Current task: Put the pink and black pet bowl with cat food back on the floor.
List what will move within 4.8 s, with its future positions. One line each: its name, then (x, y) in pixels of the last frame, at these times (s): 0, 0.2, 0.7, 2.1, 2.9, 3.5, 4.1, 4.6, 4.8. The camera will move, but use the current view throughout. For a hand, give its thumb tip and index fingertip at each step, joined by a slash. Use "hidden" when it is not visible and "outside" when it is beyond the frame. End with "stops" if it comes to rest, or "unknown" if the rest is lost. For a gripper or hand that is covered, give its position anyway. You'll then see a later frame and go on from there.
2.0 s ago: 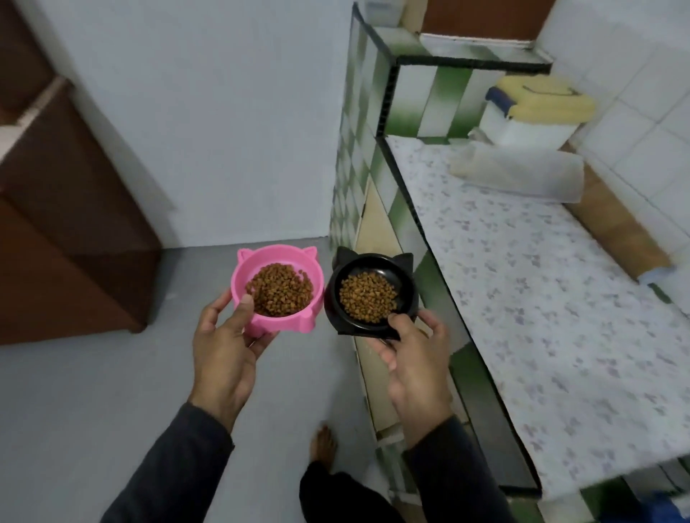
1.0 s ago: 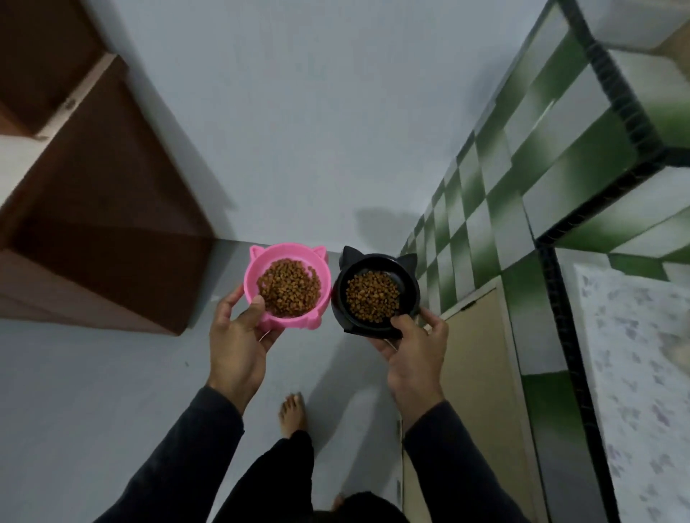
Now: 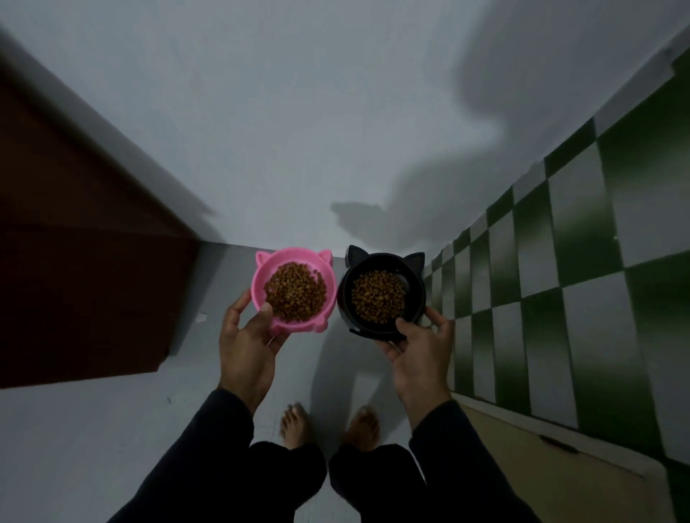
pink cat-ear pet bowl: (293, 289) (302, 281) (315, 283) (318, 289) stops
black cat-ear pet bowl: (381, 293) (371, 285) (360, 287) (361, 295) stops
left hand: (272, 312)/(255, 291) (284, 299)/(270, 282) (300, 293)/(292, 282) (309, 295)/(299, 288) (302, 295)/(297, 291) (304, 294)/(294, 293) (311, 316)/(300, 310) (309, 321)/(299, 303) (310, 317)/(299, 295)
right hand: (393, 325)/(419, 305) (383, 310)/(405, 293) (367, 303)/(382, 293) (366, 308)/(370, 300) (378, 300)/(375, 303) (376, 302)/(376, 312) (361, 330)/(369, 314) (378, 330)/(385, 316) (391, 332)/(403, 303)

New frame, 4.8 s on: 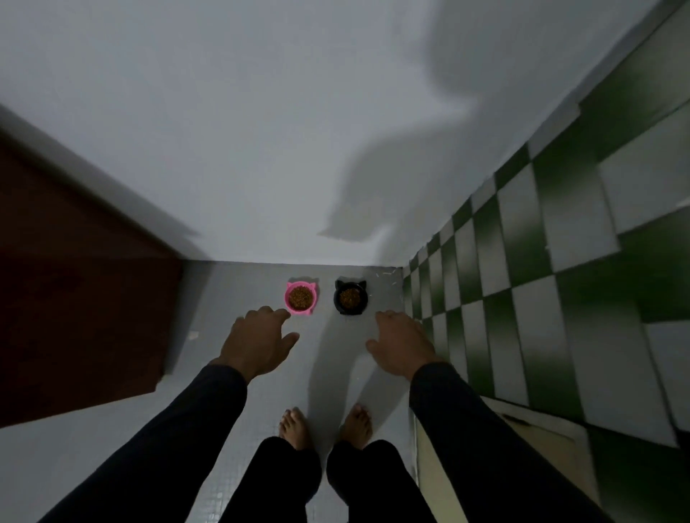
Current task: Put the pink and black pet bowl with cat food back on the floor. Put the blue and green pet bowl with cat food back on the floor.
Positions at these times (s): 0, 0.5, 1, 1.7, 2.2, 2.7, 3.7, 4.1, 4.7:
left hand: (298, 331)/(287, 312) (328, 304)/(310, 267) (414, 320)/(409, 258) outside unknown
right hand: (369, 338)/(379, 310) (422, 315)/(447, 266) (515, 384)/(583, 331) outside unknown

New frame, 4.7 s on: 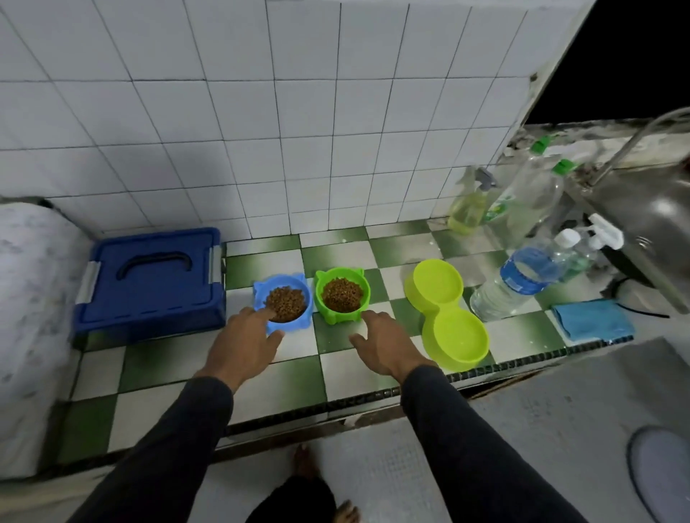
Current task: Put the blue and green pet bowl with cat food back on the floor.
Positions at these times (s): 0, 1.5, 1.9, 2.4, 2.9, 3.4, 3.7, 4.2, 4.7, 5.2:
blue cat-ear pet bowl: (284, 303) (284, 303) (284, 301) (285, 300) (279, 281) (266, 243) (257, 246) (181, 274) outside outside
green cat-ear pet bowl: (342, 294) (343, 293) (341, 290) (343, 288) (348, 264) (347, 225) (338, 217) (269, 222) (27, 301) outside
left hand: (278, 332)/(271, 318) (270, 310)/(270, 319) (270, 311)/(268, 314) (271, 306)/(259, 301) (262, 292)/(250, 286) (248, 255)/(235, 246) (237, 261)/(218, 254) (159, 299)/(135, 298) outside outside
right hand: (353, 335)/(365, 318) (354, 309)/(363, 306) (355, 306)/(365, 299) (355, 298)/(366, 290) (362, 274)/(375, 265) (366, 236)/(377, 226) (358, 227)/(368, 215) (292, 228)/(303, 212) (53, 304)/(82, 277) outside

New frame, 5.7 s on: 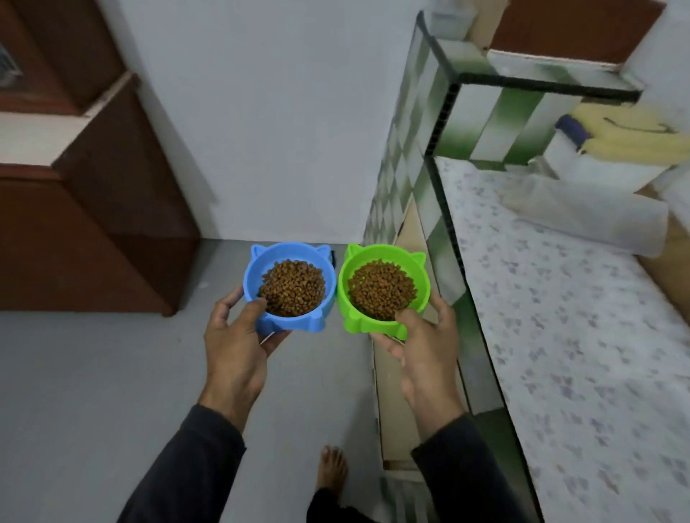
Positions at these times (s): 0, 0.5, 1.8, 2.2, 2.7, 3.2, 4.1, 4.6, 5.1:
blue cat-ear pet bowl: (290, 287) (248, 189) (281, 204) (284, 236) (287, 268) (286, 276) (285, 284) stops
green cat-ear pet bowl: (384, 289) (322, 204) (318, 217) (315, 247) (314, 276) (317, 282) (323, 288) stops
left hand: (263, 301)/(249, 285) (229, 214)/(218, 207) (270, 224)/(263, 221) (275, 253)/(268, 249) (279, 280)/(273, 277) (278, 288)/(272, 284) (275, 294)/(271, 292) (277, 296)/(272, 294) (278, 296)/(275, 287)
right hand: (399, 316)/(421, 288) (331, 215)/(347, 198) (321, 224)/(332, 210) (318, 253)/(327, 245) (316, 282)/(325, 273) (320, 288)/(327, 280) (332, 289)/(334, 289) (334, 292)/(335, 294) (333, 294)/(332, 295)

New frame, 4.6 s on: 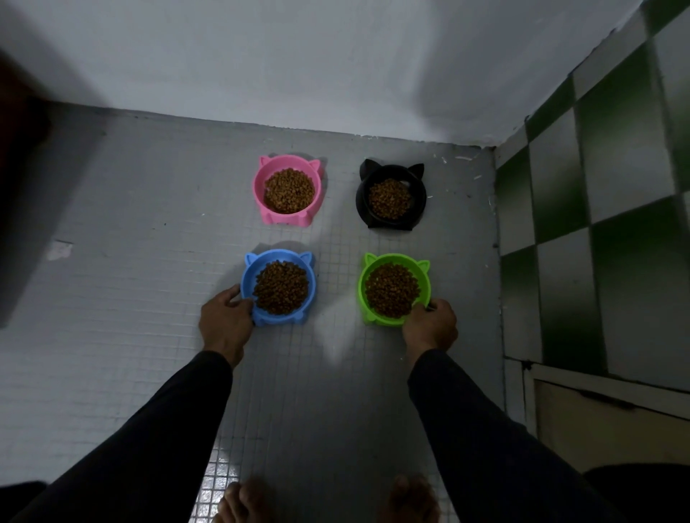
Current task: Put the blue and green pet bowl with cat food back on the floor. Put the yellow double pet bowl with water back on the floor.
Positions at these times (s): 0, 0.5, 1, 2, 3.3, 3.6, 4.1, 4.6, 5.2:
left hand: (258, 302)/(248, 289) (260, 306)/(249, 278) (269, 311)/(235, 295) unknown
right hand: (422, 304)/(424, 304) (417, 307)/(415, 306) (401, 318)/(421, 307) unknown

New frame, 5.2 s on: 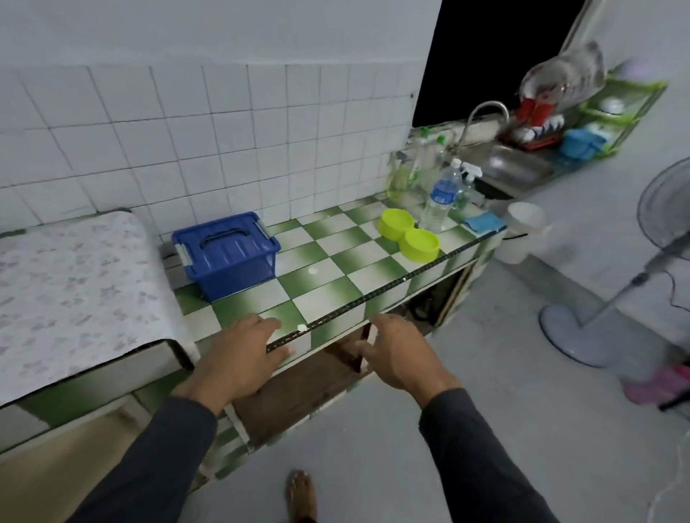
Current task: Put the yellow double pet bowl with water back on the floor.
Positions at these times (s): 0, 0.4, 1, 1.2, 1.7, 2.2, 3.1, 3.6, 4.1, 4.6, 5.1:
yellow double pet bowl: (408, 235) (408, 235) (408, 235) (408, 235) (408, 235) (408, 235) (406, 235) (405, 236) (406, 234) (412, 227) (416, 218)
left hand: (293, 343)/(281, 318) (365, 286)/(356, 271) (395, 242)/(387, 234) (402, 231)/(392, 225) (403, 222)/(391, 217) (393, 215)/(387, 206) (380, 216)/(379, 212) (381, 215)/(382, 213) (382, 212)/(381, 214) (383, 205)/(382, 210) (380, 195)/(379, 205)
right hand: (358, 342)/(370, 330) (421, 295)/(429, 286) (443, 257)/(451, 255) (449, 251)/(452, 250) (440, 240)/(447, 237) (429, 238)/(438, 248) (434, 246)/(432, 255) (433, 249)/(429, 257) (437, 250)/(432, 257) (445, 235)/(438, 241) (456, 213)/(450, 219)

